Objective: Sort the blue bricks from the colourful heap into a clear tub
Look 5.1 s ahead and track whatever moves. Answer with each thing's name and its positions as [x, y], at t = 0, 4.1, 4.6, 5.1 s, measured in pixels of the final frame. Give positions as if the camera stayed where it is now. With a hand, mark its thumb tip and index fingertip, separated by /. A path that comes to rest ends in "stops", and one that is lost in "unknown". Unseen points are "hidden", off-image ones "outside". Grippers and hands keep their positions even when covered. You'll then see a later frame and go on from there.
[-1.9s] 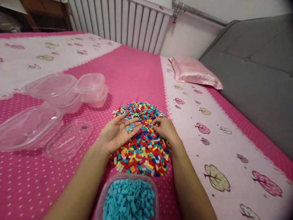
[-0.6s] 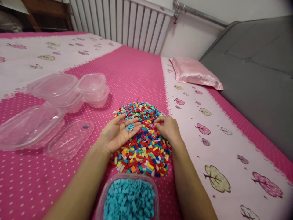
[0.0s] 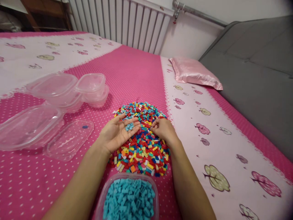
left hand: [127, 116]/[136, 117] [125, 114]/[130, 111] [125, 115]/[130, 113] [125, 114]/[131, 111]
right hand: [153, 129]/[152, 128] outside/[142, 219] [162, 120]/[159, 117] [157, 122]/[156, 119]

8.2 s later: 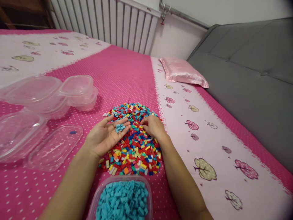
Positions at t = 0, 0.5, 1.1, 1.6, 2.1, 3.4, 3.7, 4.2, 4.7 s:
right hand: [144, 125]/[140, 124] [146, 127]/[143, 128] [148, 112]/[145, 107] [161, 121]/[155, 121] [159, 118]/[156, 115] [144, 111]/[141, 107] [160, 114]/[158, 108] [156, 118]/[155, 117] [158, 118]/[157, 117]

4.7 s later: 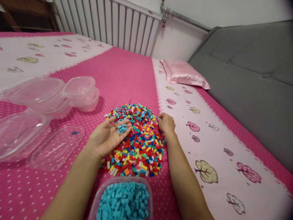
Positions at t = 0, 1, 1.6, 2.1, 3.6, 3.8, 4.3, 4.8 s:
handful of light blue bricks: [122, 129] [122, 129] [123, 129] [123, 130] [120, 129] [115, 125] [73, 172] outside
left hand: [117, 119]/[126, 119] [117, 119]/[127, 119] [118, 120]/[128, 118] [119, 120]/[130, 120] [117, 119]/[125, 117] [110, 116]/[120, 114] [61, 160]/[91, 147] outside
right hand: [159, 119]/[158, 118] [160, 118]/[158, 118] [140, 117]/[137, 115] [151, 112]/[147, 109] [138, 116]/[135, 113] [147, 121]/[145, 116] [193, 183]/[196, 171] [197, 183]/[196, 171]

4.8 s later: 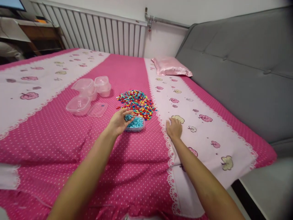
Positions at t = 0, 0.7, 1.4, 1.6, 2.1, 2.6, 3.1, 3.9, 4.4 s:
left hand: [127, 110]/[130, 109] [143, 128]/[142, 119] [137, 130]/[134, 119] [140, 132]/[138, 120] [131, 119]/[130, 109] [114, 94]/[116, 96] [114, 91]/[117, 93] [125, 106]/[128, 107] [124, 103]/[126, 105]
right hand: [168, 121]/[170, 119] [169, 121]/[170, 119] [169, 121]/[169, 119] [169, 121]/[169, 119] [169, 121]/[169, 119] [168, 121]/[169, 119] [148, 96]/[147, 94] [128, 105]/[127, 104] [133, 103]/[132, 102]

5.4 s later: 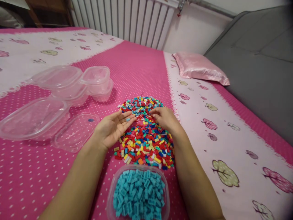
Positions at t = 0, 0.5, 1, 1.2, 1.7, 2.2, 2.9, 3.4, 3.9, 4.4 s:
left hand: [123, 113]/[130, 110] [122, 112]/[127, 109] [122, 113]/[126, 111] [122, 113]/[125, 112] [121, 113]/[126, 112] [122, 112]/[127, 111] [126, 113]/[137, 113] [125, 113]/[134, 110] stops
right hand: [153, 114]/[148, 112] [161, 116]/[155, 119] [157, 117]/[155, 115] [155, 119]/[156, 116] [156, 119]/[155, 118] [156, 119]/[156, 118] [151, 107]/[149, 105] [162, 119]/[155, 117] [165, 119]/[159, 119] [160, 118]/[156, 117]

